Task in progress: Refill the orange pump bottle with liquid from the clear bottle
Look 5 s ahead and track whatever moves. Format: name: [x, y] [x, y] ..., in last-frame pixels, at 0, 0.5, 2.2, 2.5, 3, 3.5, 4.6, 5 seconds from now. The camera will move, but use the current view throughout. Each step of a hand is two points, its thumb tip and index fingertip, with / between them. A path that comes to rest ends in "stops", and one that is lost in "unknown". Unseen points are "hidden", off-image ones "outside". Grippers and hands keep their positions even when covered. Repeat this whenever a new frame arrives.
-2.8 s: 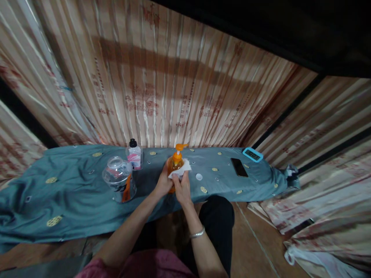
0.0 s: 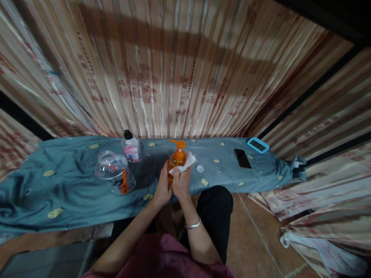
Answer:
white tissue: [185, 164] [179, 161] [179, 179] [174, 161] [178, 172] [180, 173] [180, 176] [178, 168]
left hand: [176, 181]/[167, 162] [173, 184]/[165, 166] [176, 168]/[168, 156] [175, 168]/[165, 156] [173, 182]/[164, 165] [171, 184]/[168, 168] [179, 167]/[171, 150] [175, 166]/[164, 151]
right hand: [174, 165]/[180, 157] [179, 165]/[185, 152] [176, 158]/[176, 156] [177, 153]/[175, 148] [174, 165]/[177, 159] [173, 168]/[175, 163] [170, 173]/[173, 163] [180, 162]/[178, 152]

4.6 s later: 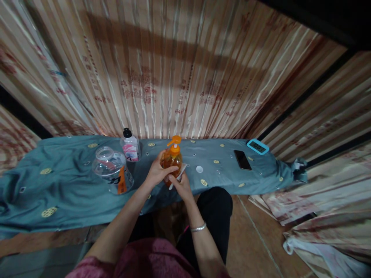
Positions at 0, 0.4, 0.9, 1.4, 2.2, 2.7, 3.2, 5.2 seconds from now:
orange pump bottle: [173, 162] [170, 158] [168, 161] [159, 165] [169, 161] [169, 160] [166, 157] hidden
white tissue: [179, 175] [176, 167] [177, 168] [172, 178] [191, 172] [185, 158] [163, 166] [163, 166]
left hand: [178, 167]/[170, 150] [174, 165]/[163, 150] [173, 168]/[161, 154] [165, 170]/[155, 159] [172, 166]/[162, 155] [172, 172]/[161, 152] [172, 170]/[161, 155] unknown
right hand: [169, 172]/[172, 163] [179, 160]/[177, 151] [177, 158]/[174, 157] [169, 169]/[168, 168] [192, 162]/[191, 161] [190, 144]/[191, 142] [175, 155]/[175, 149] [184, 159]/[188, 153]

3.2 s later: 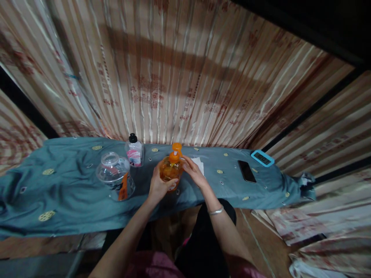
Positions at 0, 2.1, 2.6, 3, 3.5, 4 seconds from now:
orange pump bottle: [172, 167] hidden [203, 144] [201, 147] [199, 150] [199, 150]
white tissue: [197, 165] [197, 165] [197, 165] [197, 165] [171, 174] [167, 178]
right hand: [179, 162]/[179, 156] [187, 167]/[192, 161] [194, 157]/[197, 154] unknown

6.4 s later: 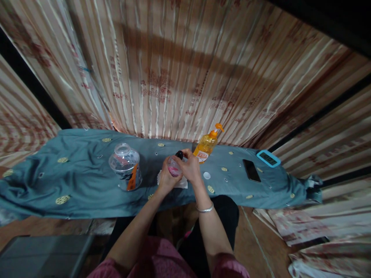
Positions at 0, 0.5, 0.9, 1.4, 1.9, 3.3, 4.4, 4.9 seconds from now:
black bottle cap: [180, 155] [179, 154] [179, 154] [178, 154] [178, 154] [198, 175] stops
left hand: [180, 174]/[171, 157] [181, 173]/[171, 157] [181, 173]/[171, 157] [181, 173]/[171, 157] [181, 174]/[170, 157] [183, 174]/[168, 155] [137, 200]/[121, 185] [139, 174]/[122, 164]
right hand: [172, 154]/[176, 154] [175, 152]/[178, 146] [179, 154]/[181, 151] [172, 158]/[178, 151] [175, 157]/[180, 150] [194, 176]/[198, 170] [171, 207]/[173, 195] [152, 225]/[154, 209]

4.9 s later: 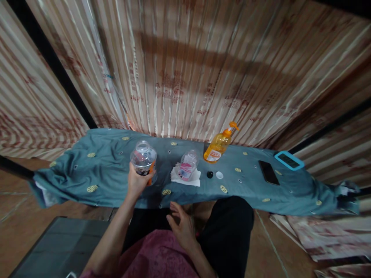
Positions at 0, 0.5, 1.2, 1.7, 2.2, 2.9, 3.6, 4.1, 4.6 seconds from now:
large clear bottle with orange label: [144, 162] [186, 190] [221, 186] [221, 186] [225, 189] [229, 192] [232, 194] [233, 195] [234, 196]
left hand: [155, 169]/[140, 160] [196, 207]/[189, 193] [192, 171]/[180, 144] [198, 168]/[193, 154] stops
right hand: [167, 217]/[169, 203] [212, 215]/[185, 204] [238, 206]/[226, 200] [237, 201]/[230, 196] [247, 210]/[238, 200] [253, 220]/[250, 204] [248, 225]/[253, 204] [249, 224]/[257, 205] [249, 226]/[262, 205]

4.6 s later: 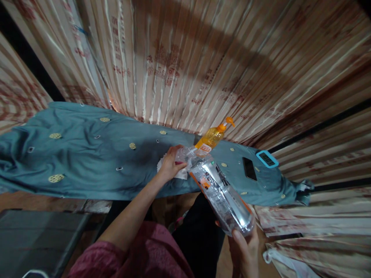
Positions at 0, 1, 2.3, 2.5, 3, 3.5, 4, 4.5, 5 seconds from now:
right hand: [232, 224]/[244, 202] [232, 230]/[239, 203] [228, 227]/[238, 207] [230, 227]/[238, 207] [231, 227]/[242, 209] [229, 228]/[242, 207] [230, 228]/[245, 207] [231, 225]/[247, 205] unknown

